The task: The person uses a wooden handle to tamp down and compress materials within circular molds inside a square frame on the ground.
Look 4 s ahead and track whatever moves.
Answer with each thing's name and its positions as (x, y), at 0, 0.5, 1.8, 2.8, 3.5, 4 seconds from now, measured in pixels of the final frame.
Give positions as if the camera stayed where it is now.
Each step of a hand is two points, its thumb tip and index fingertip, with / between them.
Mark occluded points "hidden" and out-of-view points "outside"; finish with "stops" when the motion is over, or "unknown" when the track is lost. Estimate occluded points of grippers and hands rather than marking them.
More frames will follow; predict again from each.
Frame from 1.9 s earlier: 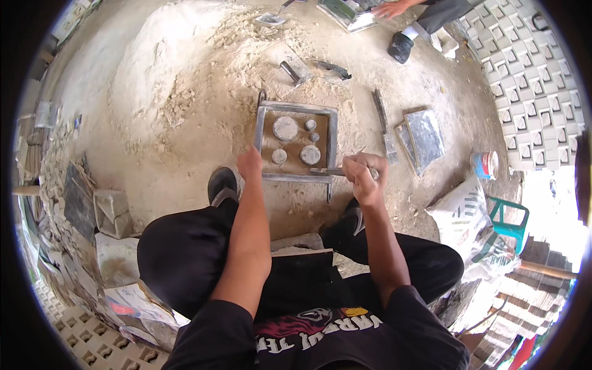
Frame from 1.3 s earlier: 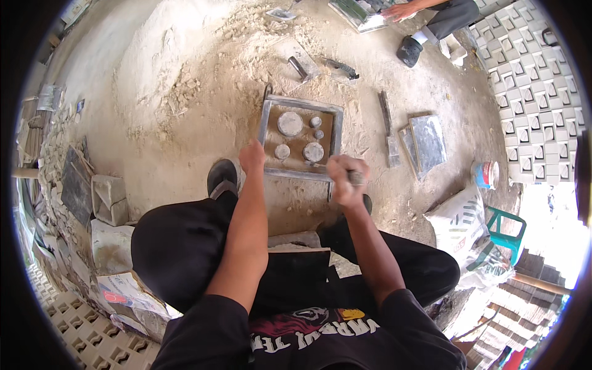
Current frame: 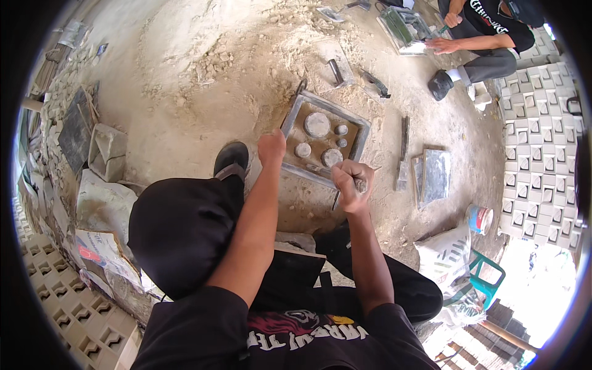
metal hand tamper with long handle: (344, 178) (348, 181) (315, 159) (322, 167) (320, 151) (318, 147)
left hand: (277, 130)/(273, 141) (278, 130)/(275, 141) (264, 130)/(275, 141) (263, 131)/(272, 141) (266, 127)/(275, 139) (267, 126)/(275, 137)
right hand: (348, 168)/(349, 183) (352, 175)/(352, 188) (309, 146)/(320, 165) (305, 155)/(322, 174) (332, 123)/(329, 149) (314, 125)/(311, 143)

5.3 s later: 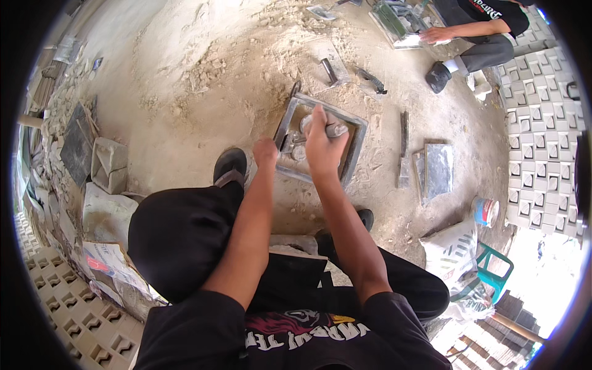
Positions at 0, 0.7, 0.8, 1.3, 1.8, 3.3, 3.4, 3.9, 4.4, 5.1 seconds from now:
metal hand tamper with long handle: (314, 136) (315, 159) (311, 153) (316, 129) (326, 104) (329, 96) (322, 92) (318, 88) (322, 102) (318, 120)
left hand: (264, 135)/(268, 144) (265, 135)/(270, 143) (262, 136)/(267, 144) (272, 123)/(274, 138) (277, 120)/(280, 138) (273, 121)/(277, 137) (273, 122)/(278, 138) (274, 120)/(278, 136) (276, 120)/(278, 137) (271, 130)/(273, 140)
right hand: (325, 109)/(319, 132) (319, 137)/(314, 157) (319, 129)/(312, 148) (329, 105)/(320, 124) (334, 75)/(326, 96) (345, 66)/(338, 86) (333, 61)/(329, 82) (319, 60)/(315, 79) (328, 73)/(326, 97) (323, 90)/(319, 117)

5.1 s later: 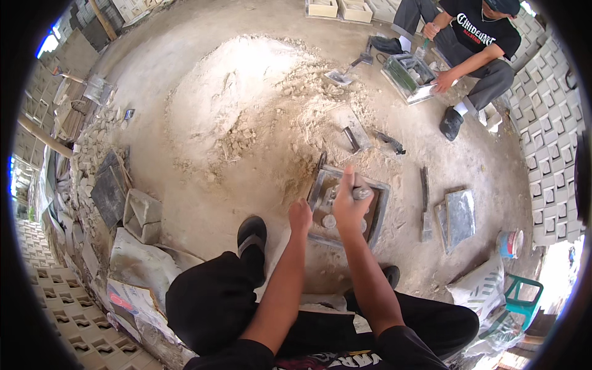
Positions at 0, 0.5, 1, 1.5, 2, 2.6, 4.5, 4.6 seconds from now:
metal hand tamper with long handle: (344, 195) (342, 199) (347, 200) (343, 211) (337, 212) (338, 219) (345, 233) (345, 233)
right hand: (347, 168)/(345, 193) (344, 171)/(340, 192) (353, 171)/(351, 196) (348, 184)/(345, 207) (340, 186)/(340, 211) (337, 193)/(335, 217) (332, 224)/(338, 236) (331, 224)/(337, 235)

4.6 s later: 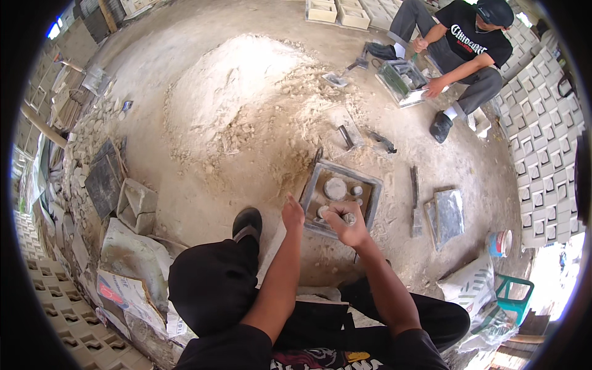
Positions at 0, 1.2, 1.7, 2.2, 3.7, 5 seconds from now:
metal hand tamper with long handle: (340, 217) (353, 227) (371, 231) (360, 214) (330, 173) (340, 153)
left hand: (288, 193)/(297, 208) (286, 194)/(293, 208) (287, 192)/(291, 206) (294, 194)/(294, 206) (298, 197)/(297, 207) (298, 199)/(297, 209)
right hand: (327, 209)/(333, 220) (338, 216)/(344, 226) (357, 221)/(364, 236) (366, 192)/(362, 208) (327, 148)/(331, 162) (349, 135)/(355, 132)

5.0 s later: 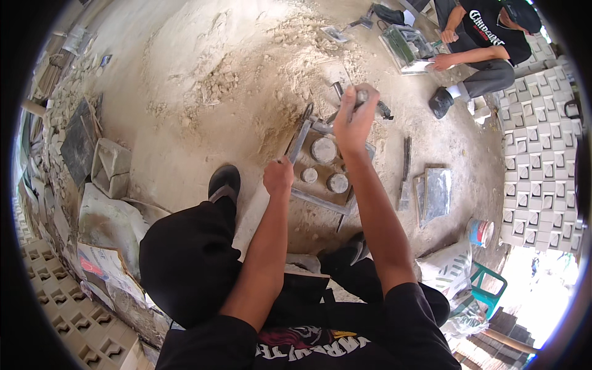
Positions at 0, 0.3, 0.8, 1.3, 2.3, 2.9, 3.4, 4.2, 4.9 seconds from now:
metal hand tamper with long handle: (339, 113) (355, 114) (361, 121) (373, 125) (385, 138) (394, 142) (392, 146) (378, 136) (359, 129)
right hand: (351, 94)/(359, 91) (364, 94)/(371, 92) (376, 104)/(381, 102) (383, 112)/(389, 107) (395, 123)/(401, 118) (409, 131)/(414, 127) (403, 136)/(410, 129) (390, 120)/(393, 119) (369, 111)/(371, 106)

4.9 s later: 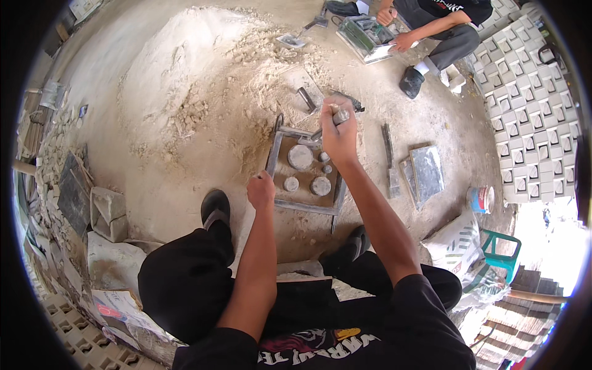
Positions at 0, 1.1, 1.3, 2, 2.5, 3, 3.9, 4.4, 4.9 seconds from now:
metal hand tamper with long handle: (323, 130) (316, 124) (319, 126) (349, 136) (364, 145) (365, 148) (363, 162) (364, 183) (363, 197)
right hand: (329, 110)/(329, 105) (313, 107)/(308, 101) (320, 107)/(314, 97) (363, 111)/(354, 106) (383, 123)/(376, 122) (382, 117)/(383, 115) (383, 131)/(370, 152) (384, 153)/(375, 179) (381, 171)/(367, 195)

